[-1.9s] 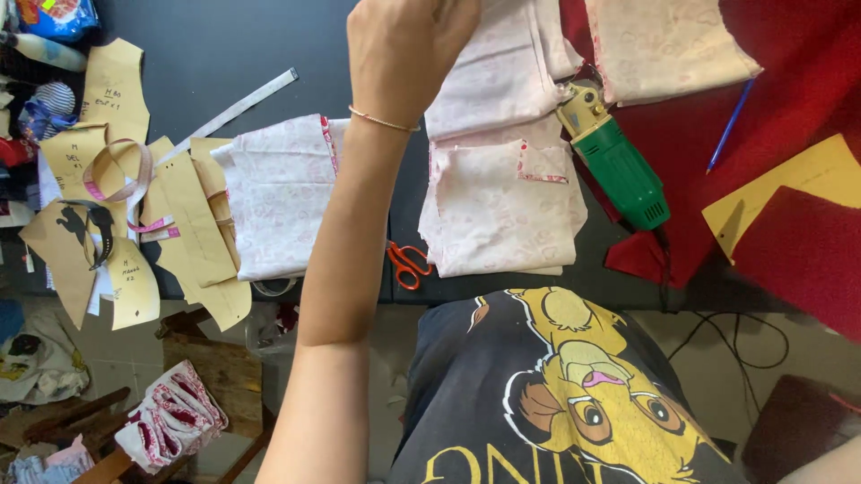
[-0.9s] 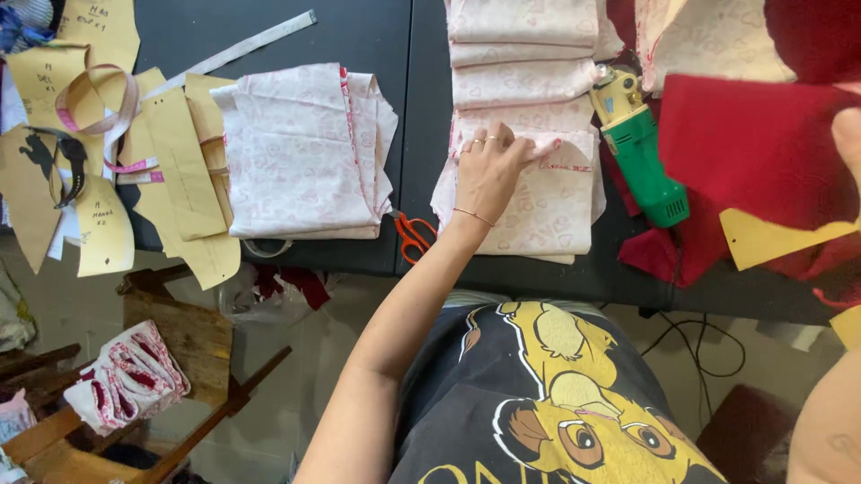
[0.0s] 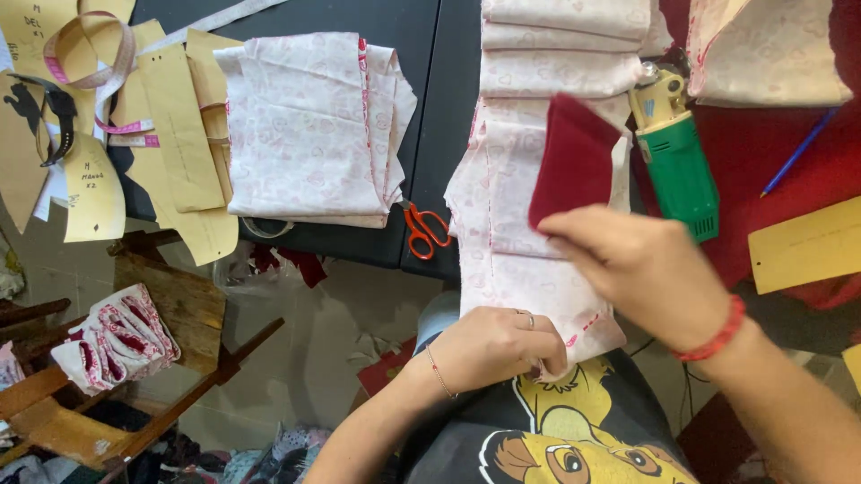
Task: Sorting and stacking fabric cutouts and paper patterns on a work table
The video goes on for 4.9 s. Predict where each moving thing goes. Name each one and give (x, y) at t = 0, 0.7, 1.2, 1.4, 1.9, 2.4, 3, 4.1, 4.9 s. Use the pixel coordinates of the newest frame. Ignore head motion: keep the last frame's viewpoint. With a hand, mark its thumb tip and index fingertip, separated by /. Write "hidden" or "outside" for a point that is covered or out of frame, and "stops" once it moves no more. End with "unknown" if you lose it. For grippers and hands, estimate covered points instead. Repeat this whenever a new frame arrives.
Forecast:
folded white printed fabric cutout: (531, 235) (552, 193) (322, 109) (293, 135) (359, 148) stops
short yellow paper pattern: (810, 246) (810, 246) (810, 246) (810, 246) (810, 246) (810, 246) (810, 246) (810, 246) outside
left hand: (529, 354)/(554, 369) (545, 251)/(574, 224) (270, 144)/(294, 84) (287, 195)/(313, 166) (508, 246)/(550, 216) (515, 269)/(584, 216) stops
right hand: (551, 249)/(543, 229) (614, 247)/(639, 234) (665, 257)/(673, 229) (655, 276)/(657, 255) (786, 326)/(804, 313) (850, 388)/outside outside outside outside

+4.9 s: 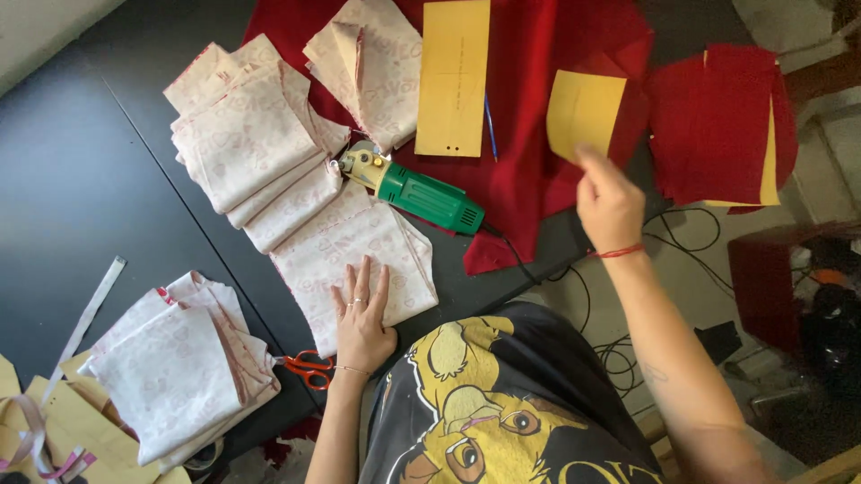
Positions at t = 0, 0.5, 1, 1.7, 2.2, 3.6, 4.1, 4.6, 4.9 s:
folded white printed fabric cutout: (355, 263) (355, 263) (355, 263) (355, 263) (355, 263) (355, 263) (378, 261) (341, 268) (343, 285)
red fabric cutout: (735, 124) (735, 124) (735, 124) (735, 124) (735, 124) hidden hidden (400, 166) (328, 279)
short yellow paper pattern: (584, 117) (745, 70) (463, 82) (530, 74) stops
left hand: (380, 335)/(387, 265) (377, 329)/(385, 267) (374, 328)/(382, 267) (380, 335)/(388, 268) (382, 335)/(388, 270) (371, 328)/(375, 309) (354, 252)/(335, 220) (379, 318)/(358, 307) (380, 365)/(375, 348)
right hand: (591, 170)/(576, 151) (745, 136)/(760, 109) (482, 153)/(455, 124) (665, 182)/(660, 124) (676, 181)/(702, 158) unknown

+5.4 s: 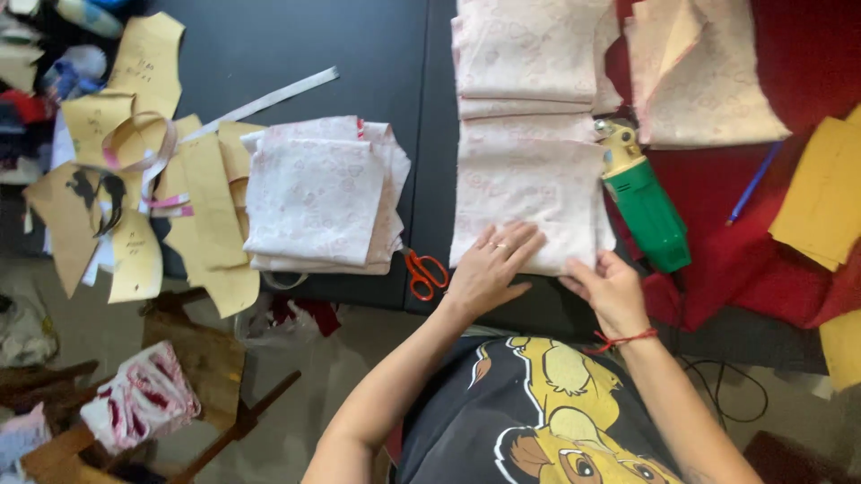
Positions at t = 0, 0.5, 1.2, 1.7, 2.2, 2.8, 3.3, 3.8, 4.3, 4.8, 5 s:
folded white printed fabric cutout: (530, 208) (408, 236) (308, 187) stops
white printed fabric cutout with pointed corner: (702, 78) (702, 78) (702, 78) (702, 78) (702, 78) (702, 78) (702, 78) (702, 78) (736, 57) (806, 23) (806, 23)
red fabric cutout: hidden hidden hidden outside outside outside outside (847, 243) outside (851, 229) (825, 233)
yellow paper pattern with punched holes: hidden hidden outside outside (841, 177) stops
left hand: (526, 287)/(542, 237) (348, 228)/(356, 179) (363, 253)/(365, 214) (524, 229)/(559, 213) (529, 246)/(551, 232) (537, 243)/(559, 232) (552, 145)/(569, 126) (530, 86)/(541, 67) (699, 89)/(700, 71) (700, 100)/(714, 77) (522, 97)/(552, 60)
right hand: (569, 263)/(572, 252) (674, 246)/(673, 216) (807, 339)/outside outside outside outside outside outside outside outside outside

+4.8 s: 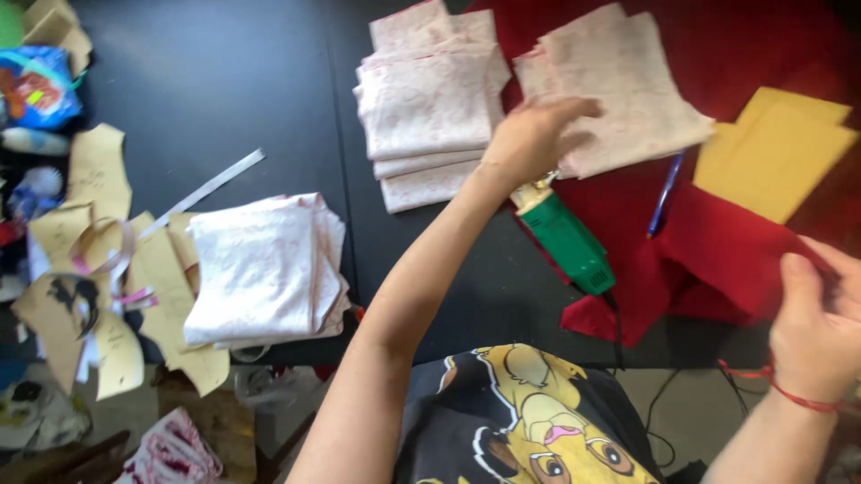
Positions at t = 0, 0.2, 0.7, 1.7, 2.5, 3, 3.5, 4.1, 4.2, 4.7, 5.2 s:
folded white printed fabric cutout: (428, 163) (428, 163) (428, 163) (428, 163) (442, 273) (456, 271) (416, 329) (449, 273) (442, 270) (170, 312) (253, 299)
folded white printed fabric cutout: (428, 105) (428, 105) (435, 112) (611, 40) (597, 97) stops
red fabric cutout: (737, 253) (719, 256) (694, 251) (706, 254) (693, 271) (627, 303) (395, 322) hidden hidden hidden hidden
left hand: (589, 137)/(598, 113) (430, 156)/(449, 119) (423, 19)/(413, 11) (585, 119)/(593, 50) (456, 344)/(456, 322) (427, 222)/(422, 220) (468, 431)/(470, 416) (485, 357)/(480, 315) (451, 334)/(469, 307) (85, 386)/(105, 325) (285, 373)/(262, 318)
right hand: (796, 255)/(808, 242) (778, 261)/(779, 248) (764, 252)/(767, 237) (774, 258)/(775, 244) (768, 275)/(765, 249) (697, 294)/(707, 281) (451, 332)/(417, 341) (499, 331)/(520, 342) (489, 311)/(488, 306) (552, 322)/(544, 303) (635, 331)/(632, 317)

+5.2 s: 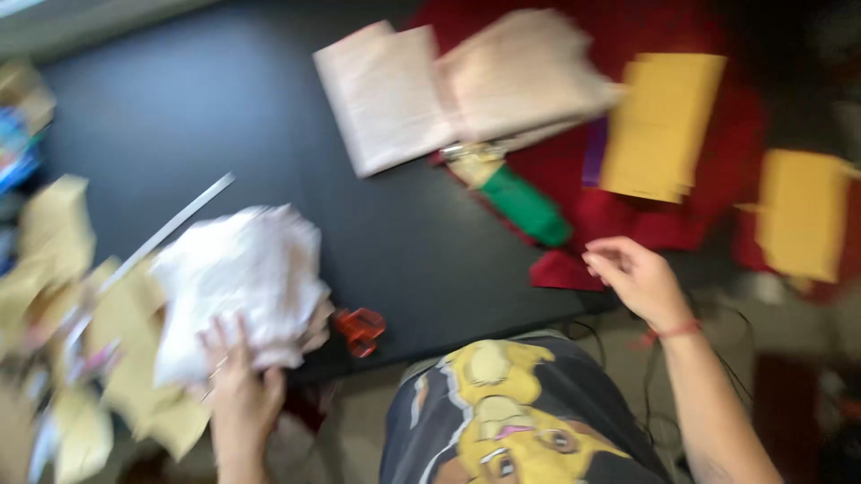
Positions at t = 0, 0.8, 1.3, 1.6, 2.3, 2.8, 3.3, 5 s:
folded white printed fabric cutout: (525, 78) (525, 78) (525, 78) (525, 78) (525, 78) (525, 78) (525, 78) (401, 241)
red fabric cutout: hidden hidden outside (841, 237) outside (684, 198) (812, 82) (509, 146)
yellow rectangular paper pattern: (803, 215) (846, 187) (673, 121) stops
yellow rectangular paper pattern: hidden hidden (842, 235) (800, 252) (792, 223) (649, 231) (668, 192) (668, 192)
left hand: (270, 375)/(239, 317) (400, 274)/(410, 237) (417, 257)/(430, 225) (409, 261)/(424, 230) (410, 269)/(425, 240) (408, 267)/(422, 240) (464, 228)/(476, 214) (420, 255)/(411, 248)
right hand: (591, 260)/(586, 251) (851, 253)/(850, 253) (675, 182)/(702, 177) (845, 271)/(809, 291) outside (730, 213)/(739, 227) outside (548, 136)/(539, 117)

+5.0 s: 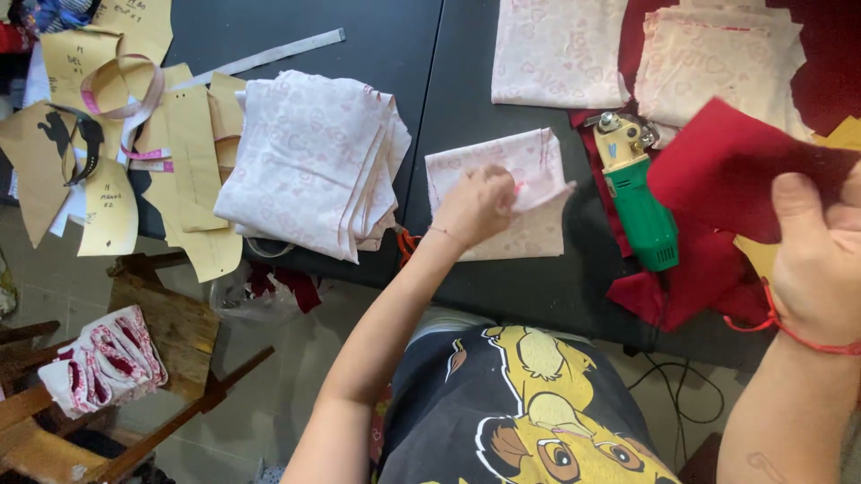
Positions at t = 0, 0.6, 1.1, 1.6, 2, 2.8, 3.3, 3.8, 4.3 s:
folded white printed fabric cutout: (498, 195) (500, 203) (508, 198) (300, 190) (311, 200) (353, 181) stops
red fabric cutout: outside outside outside outside outside outside outside outside (830, 326)
left hand: (505, 216)/(502, 206) (501, 220)/(512, 184) (474, 203)/(468, 155) (338, 186)/(298, 142) (392, 206)/(379, 174) (596, 268)/(619, 245) (621, 260)/(642, 242) (599, 254)/(619, 239) (554, 157)/(574, 129)
right hand: (772, 174)/(782, 148) (620, 216)/(591, 214) (512, 237)/(523, 227) (359, 230)/(362, 235) (646, 293)/(639, 284) (841, 299)/(841, 315) outside outside outside

